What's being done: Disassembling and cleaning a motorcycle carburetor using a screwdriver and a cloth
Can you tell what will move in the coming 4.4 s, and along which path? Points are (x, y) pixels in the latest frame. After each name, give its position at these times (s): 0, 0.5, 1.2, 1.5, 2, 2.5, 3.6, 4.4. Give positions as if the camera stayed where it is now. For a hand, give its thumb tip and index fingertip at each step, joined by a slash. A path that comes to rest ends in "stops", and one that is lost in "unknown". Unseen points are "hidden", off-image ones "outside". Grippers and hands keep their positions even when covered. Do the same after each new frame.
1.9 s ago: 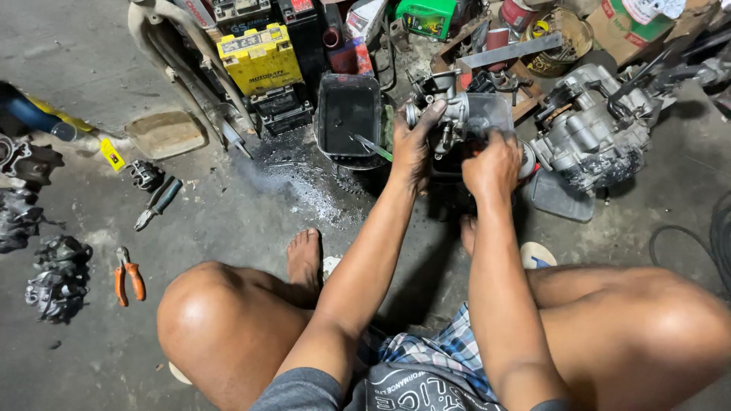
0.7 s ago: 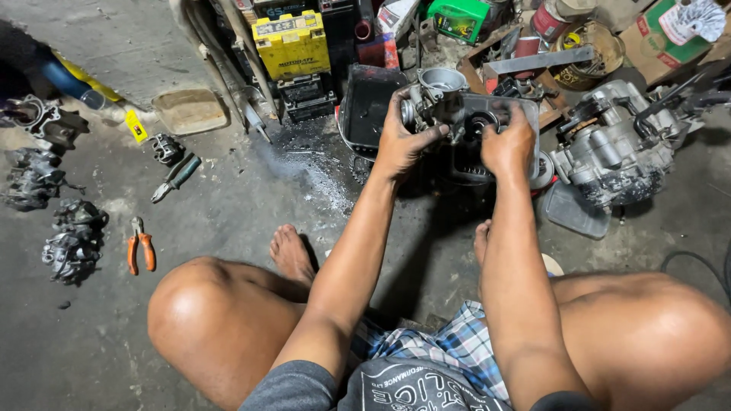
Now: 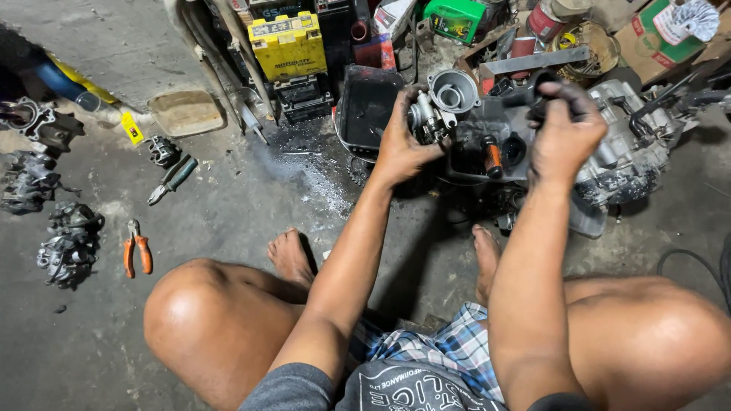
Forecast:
silver metal carburetor body: (442, 106) (450, 109) (451, 121) (449, 121) (450, 121) (436, 109) (418, 111) (351, 94)
black diaphragm slide piston: (535, 94) (544, 88) (487, 96) (483, 96) (476, 95) (450, 92) (428, 94) (349, 82)
left hand: (446, 144)/(424, 89) (446, 150)/(433, 87) (446, 157)/(435, 97) (446, 157)/(432, 93) (445, 158)/(436, 96) (442, 144)/(420, 87) (417, 110)/(400, 79) (315, 83)/(328, 71)
right hand: (552, 100)/(550, 85) (568, 97)/(565, 83) (502, 103)/(495, 90) (499, 103)/(491, 90) (492, 103)/(485, 89) (481, 99)/(489, 83) (439, 99)/(440, 80) (403, 148)/(409, 117)

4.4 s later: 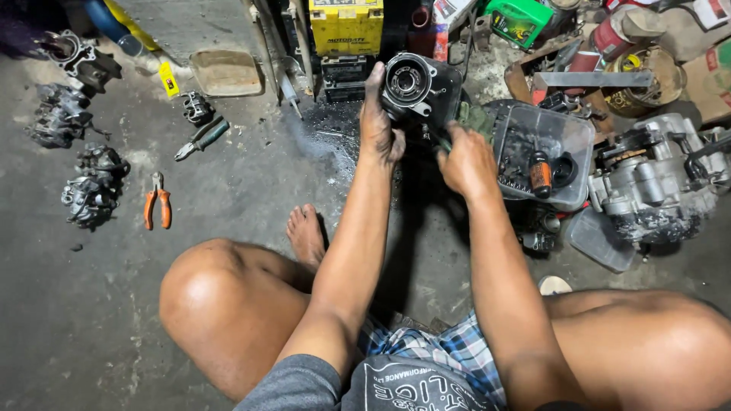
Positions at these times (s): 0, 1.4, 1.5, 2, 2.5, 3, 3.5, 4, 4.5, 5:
black diaphragm slide piston: (407, 79) (414, 86) (415, 89) (426, 97) (429, 102) (428, 100) (428, 106) (429, 104) (429, 99) (419, 100)
green-handled toothbrush: (440, 138) (456, 115) (456, 122) (463, 133) (464, 128) (459, 134) (465, 132) (461, 134) (469, 133) (509, 122)
left hand: (376, 75)/(386, 64) (387, 81)/(371, 81) (390, 79)/(373, 77) (404, 86)/(378, 80) (406, 88)/(388, 77) (402, 86)/(376, 85) (404, 82)/(376, 82) (405, 84)/(376, 84) (405, 88)/(379, 78) (389, 86)/(401, 75)
right hand: (444, 154)/(455, 124) (472, 134)/(473, 115) (469, 141)/(471, 121) (461, 149)/(479, 126) (478, 126)/(491, 126) (470, 133)/(491, 133) (477, 134)/(486, 139) (477, 137)/(485, 150) (473, 145)/(486, 127) (510, 129)/(513, 118)

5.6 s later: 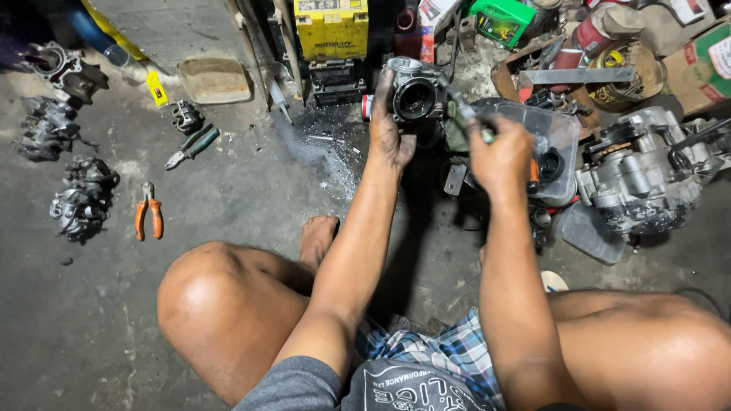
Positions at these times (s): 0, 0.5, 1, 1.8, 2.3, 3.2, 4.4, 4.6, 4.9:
silver metal carburetor body: (411, 89) (415, 76) (422, 82) (425, 83) (426, 81) (430, 82) (403, 61) stops
black diaphragm slide piston: (415, 98) (419, 81) (427, 82) (427, 83) (429, 80) (432, 82) (415, 76) stops
green-handled toothbrush: (469, 115) (498, 110) (474, 114) (476, 114) (461, 124) (478, 111) (512, 82) (476, 117) (463, 120)
left hand: (387, 77)/(404, 68) (397, 67)/(411, 56) (403, 71)/(421, 63) (402, 71)/(423, 65) (404, 69)/(423, 63) (405, 73)/(425, 63) (386, 64)/(401, 45) (387, 66)/(399, 47) (382, 68)/(394, 47)
right hand: (474, 125)/(484, 118) (517, 132)/(523, 111) (490, 135)/(492, 120) (487, 135)/(497, 123) (475, 144)/(482, 125) (492, 133)/(498, 116) (525, 110)/(531, 99) (499, 138)/(499, 115) (485, 142)/(485, 123)

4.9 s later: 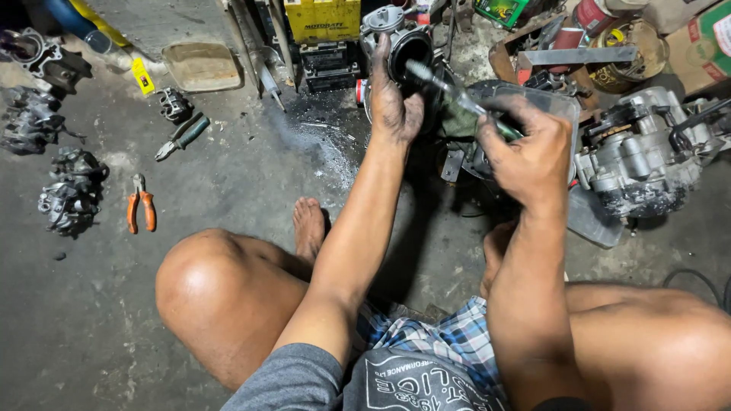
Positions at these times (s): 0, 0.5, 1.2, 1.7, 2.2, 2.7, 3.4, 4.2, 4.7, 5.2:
silver metal carburetor body: (399, 45) (399, 40) (397, 44) (402, 47) outside (409, 4) (415, 22) (409, 23) (419, 14) (410, 16)
black diaphragm slide piston: (411, 58) (415, 63) (411, 63) (414, 64) (432, 26) (419, 32) (425, 48) (423, 48) (442, 57) hidden
green-handled toothbrush: (465, 102) (463, 108) (466, 99) (479, 89) (455, 131) (499, 98) (490, 87) (483, 91) (497, 78) (497, 86)
left hand: (381, 48)/(392, 26) (387, 49)/(403, 33) (385, 46)/(399, 29) (385, 36)/(408, 39) (410, 5)/outside outside/(401, 4) (401, 8)/(414, 21) (401, 17)/(415, 22) (402, 28)/(404, 27) (387, 35)/(382, 26)
right hand: (488, 125)/(487, 105) (487, 131)/(489, 110) (489, 126)/(490, 110) (501, 113)/(500, 99) (451, 138)/(456, 129) (507, 119)/(513, 114) (493, 100)/(501, 98) (492, 110)/(500, 108) (511, 97)/(509, 103) (510, 114)/(507, 114)

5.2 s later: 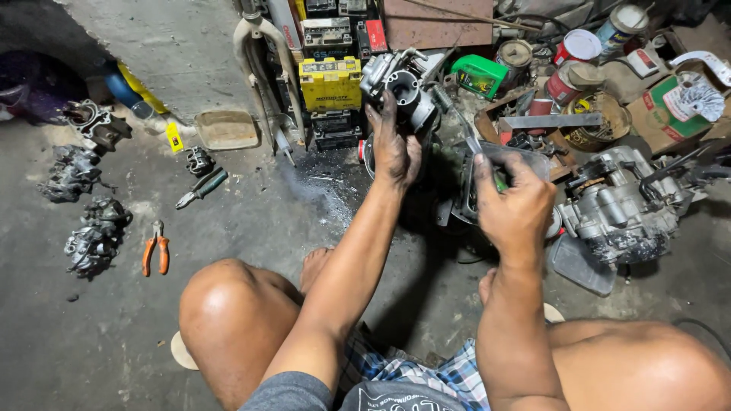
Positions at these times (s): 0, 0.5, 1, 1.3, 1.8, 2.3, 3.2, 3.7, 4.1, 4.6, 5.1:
silver metal carburetor body: (402, 87) (401, 86) (402, 86) (404, 92) (409, 95) (407, 96) (409, 101) (409, 99) (409, 98) (404, 98) (390, 96)
black diaphragm slide piston: hidden hidden hidden hidden hidden (424, 129) (425, 139) (426, 135) (426, 132) (422, 136) (406, 118)
green-handled toothbrush: (473, 140) (484, 158) (469, 165) (492, 130) (496, 126) (451, 162) (467, 137) (467, 133) (470, 135) (472, 134) (473, 144)
left hand: (383, 102)/(380, 94) (368, 88)/(387, 72) (379, 86)/(382, 77) (386, 90)/(367, 90) (380, 100)/(373, 97) (365, 94)/(399, 82) (377, 95)/(393, 91) (377, 96)/(377, 96) (373, 98)/(382, 97) (366, 90)/(391, 89) (348, 97)/(393, 83)
right hand: (485, 163)/(483, 163) (482, 162)/(486, 157) (467, 170)/(469, 164) (507, 151)/(509, 143) (510, 145)/(513, 141) (454, 175)/(460, 167) (477, 148)/(483, 144) (478, 148)/(481, 146) (481, 148)/(485, 145) (487, 147)/(491, 143) (491, 158)/(500, 148)

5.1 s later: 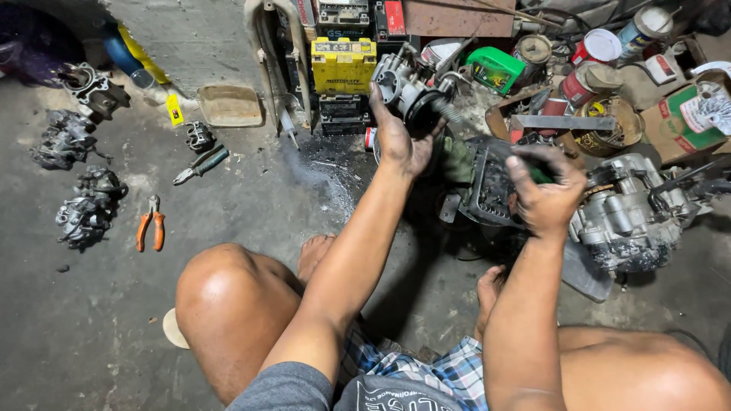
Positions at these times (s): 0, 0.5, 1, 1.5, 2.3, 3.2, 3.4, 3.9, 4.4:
silver metal carburetor body: (411, 89) (416, 87) (416, 86) (415, 85) (389, 82) (415, 80) (425, 85) (428, 87) (437, 89)
black diaphragm slide piston: (426, 113) (433, 114) (440, 119) (438, 118) hidden hidden hidden hidden hidden
green-handled toothbrush: (493, 145) (462, 148) (466, 155) (462, 157) (478, 154) (534, 130) (493, 130) (494, 114) (494, 105)
left hand: (368, 86)/(416, 76) (394, 86)/(418, 79) (410, 81)/(385, 89) (405, 91)/(383, 100) (378, 84)/(362, 104) (436, 101)/(392, 72) (441, 113)/(401, 77) (450, 115)/(405, 79) (460, 117)/(408, 76)
right hand: (511, 162)/(521, 151) (476, 160)/(479, 157) (472, 165)/(477, 165) (451, 177)/(463, 172) (494, 162)/(487, 177) (548, 151)/(556, 142) (498, 145)/(503, 123) (503, 135)/(508, 113) (509, 119)/(501, 107)

